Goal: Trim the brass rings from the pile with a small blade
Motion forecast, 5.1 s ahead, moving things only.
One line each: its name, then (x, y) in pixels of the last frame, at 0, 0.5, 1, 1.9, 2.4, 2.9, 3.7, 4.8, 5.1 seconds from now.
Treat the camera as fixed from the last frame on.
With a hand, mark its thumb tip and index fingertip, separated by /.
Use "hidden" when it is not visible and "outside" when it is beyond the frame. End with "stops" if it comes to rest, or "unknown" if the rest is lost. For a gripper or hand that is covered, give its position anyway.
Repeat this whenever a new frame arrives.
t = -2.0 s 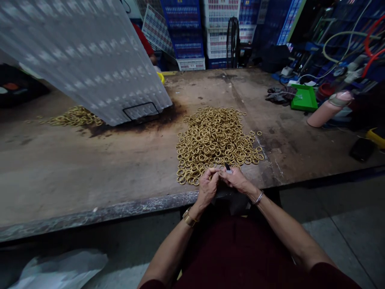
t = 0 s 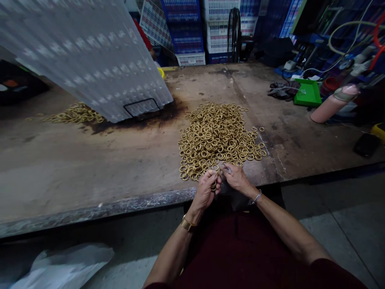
small trimming blade: (227, 169) (226, 169) (227, 169) (227, 169) (227, 173) (222, 178) (215, 168) (226, 173) (228, 171)
handful of brass rings: (214, 185) (212, 185) (212, 185) (216, 186) (213, 188) (214, 187) (201, 189) (213, 187) (213, 192)
left hand: (218, 175)/(216, 176) (216, 175)/(212, 180) (219, 178)/(213, 180) (219, 178)/(218, 180) (216, 177)/(214, 178) (214, 177)/(213, 181) (203, 178)/(203, 178) (218, 178)/(218, 182) (217, 180)/(216, 183)
right hand: (224, 171)/(222, 172) (219, 174)/(221, 176) (218, 172)/(220, 175) (219, 171)/(223, 175) (222, 174)/(220, 176) (224, 180)/(219, 178) (215, 172)/(216, 164) (219, 175)/(221, 177) (221, 174)/(221, 177)

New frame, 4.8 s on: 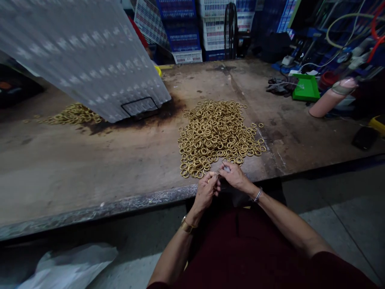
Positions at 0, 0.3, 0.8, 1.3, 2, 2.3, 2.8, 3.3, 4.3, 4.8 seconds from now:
small trimming blade: (226, 169) (228, 167) (222, 178) (218, 161) (214, 158) (218, 158) (224, 167) (226, 163) (221, 176) (215, 161)
handful of brass rings: (214, 183) (214, 188) (215, 185) (210, 190) (207, 188) (206, 188) (213, 178) (214, 179) (214, 182) (209, 189)
left hand: (218, 174)/(218, 178) (217, 176)/(217, 179) (217, 174)/(216, 177) (212, 177)/(211, 183) (206, 175)/(211, 180) (208, 177)/(208, 180) (216, 169)/(216, 170) (218, 172)/(218, 172) (216, 173)/(216, 177) (211, 175)/(210, 181)
right hand: (220, 171)/(221, 173) (222, 170)/(222, 173) (223, 180)/(220, 181) (222, 164)/(219, 159) (216, 161)/(216, 158) (220, 160)/(218, 158) (220, 169)/(216, 167) (219, 166)/(219, 169) (224, 177)/(220, 177) (217, 163)/(216, 159)

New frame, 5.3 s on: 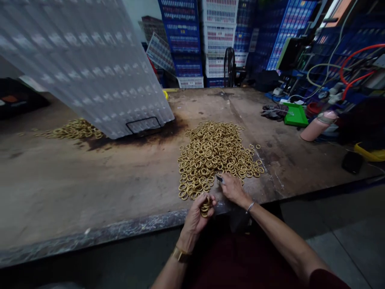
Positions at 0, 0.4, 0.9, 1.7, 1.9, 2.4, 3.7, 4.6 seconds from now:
small trimming blade: (220, 179) (230, 183) (229, 190) (228, 197) (228, 198) (224, 184) (224, 187) (234, 184)
handful of brass rings: (206, 207) (214, 199) (218, 201) (224, 205) (224, 208) (232, 221) hidden hidden
left hand: (207, 194)/(208, 197) (216, 192)/(216, 189) (221, 194)/(220, 198) (224, 198)/(222, 202) (224, 201)/(223, 205) (234, 217)/(232, 221) (222, 200)/(221, 202) (227, 196)/(227, 195)
right hand: (223, 182)/(219, 179) (223, 190)/(226, 193) (221, 193)/(225, 196) (228, 200)/(226, 203) (228, 201)/(225, 202) (228, 187)/(225, 183) (225, 192)/(225, 186) (227, 189)/(229, 191)

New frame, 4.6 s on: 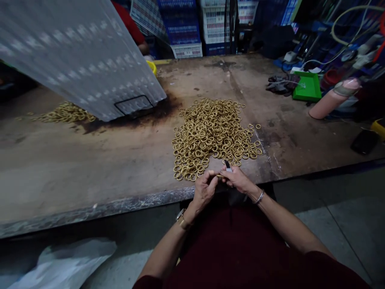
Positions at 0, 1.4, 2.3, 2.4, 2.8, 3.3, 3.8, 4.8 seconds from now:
small trimming blade: (227, 166) (227, 173) (217, 168) (212, 165) (204, 162) (219, 163) (218, 168) (211, 171)
handful of brass rings: (219, 176) (216, 177) (210, 182) (207, 181) (198, 185) (207, 175) (208, 178) (204, 178)
left hand: (219, 178)/(220, 177) (214, 177)/(214, 177) (210, 182)/(210, 186) (206, 183)/(205, 186) (198, 181)/(201, 182) (208, 172)/(208, 169) (212, 177)/(212, 179) (205, 180)/(205, 182)
right hand: (219, 172)/(222, 173) (222, 172)/(222, 176) (221, 172)/(218, 170) (215, 168)/(213, 165) (208, 165)/(206, 162) (212, 168)/(214, 168) (211, 171)/(216, 175) (215, 174)/(213, 171)

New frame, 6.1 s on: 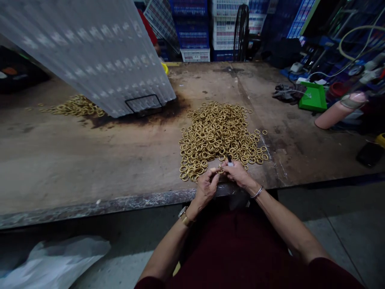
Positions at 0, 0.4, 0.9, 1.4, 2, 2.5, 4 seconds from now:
small trimming blade: (230, 162) (228, 167) (221, 175) (223, 169) (226, 168) (224, 172) (223, 180)
handful of brass rings: (218, 173) (217, 175) (216, 175) (216, 177) (213, 180) (214, 180) (214, 189)
left hand: (221, 176)/(221, 171) (220, 172)/(219, 175) (218, 172)/(216, 174) (218, 174)/(216, 179) (213, 173)/(210, 180) (217, 176)/(214, 177) (217, 179)/(214, 182)
right hand: (223, 168)/(223, 167) (220, 169)/(223, 173) (224, 177)/(221, 178) (225, 173)/(221, 171) (218, 172)/(219, 174) (218, 172)/(217, 175) (226, 183)/(221, 182)

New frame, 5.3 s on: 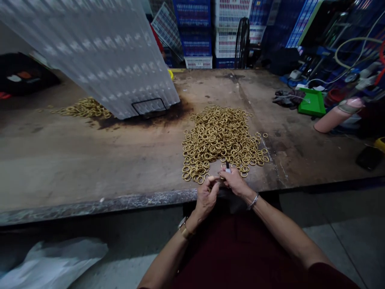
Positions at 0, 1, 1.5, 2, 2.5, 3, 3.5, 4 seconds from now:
small trimming blade: (228, 168) (232, 175) (232, 182) (226, 187) (214, 167) (211, 166) (233, 168) (233, 169)
handful of brass rings: (215, 183) (220, 190) (218, 197) (219, 195) (209, 206) (204, 204) (212, 183) (220, 184)
left hand: (221, 184)/(220, 179) (225, 186)/(224, 187) (221, 185)/(219, 188) (222, 187)/(219, 189) (214, 194)/(212, 197) (207, 192)/(207, 197) (217, 174)/(216, 171) (225, 177)/(223, 177)
right hand: (219, 173)/(221, 174) (224, 178)/(227, 182) (227, 182)/(226, 185) (228, 188)/(224, 189) (214, 170)/(210, 165) (210, 167)/(209, 165) (226, 171)/(225, 173) (226, 172)/(228, 175)

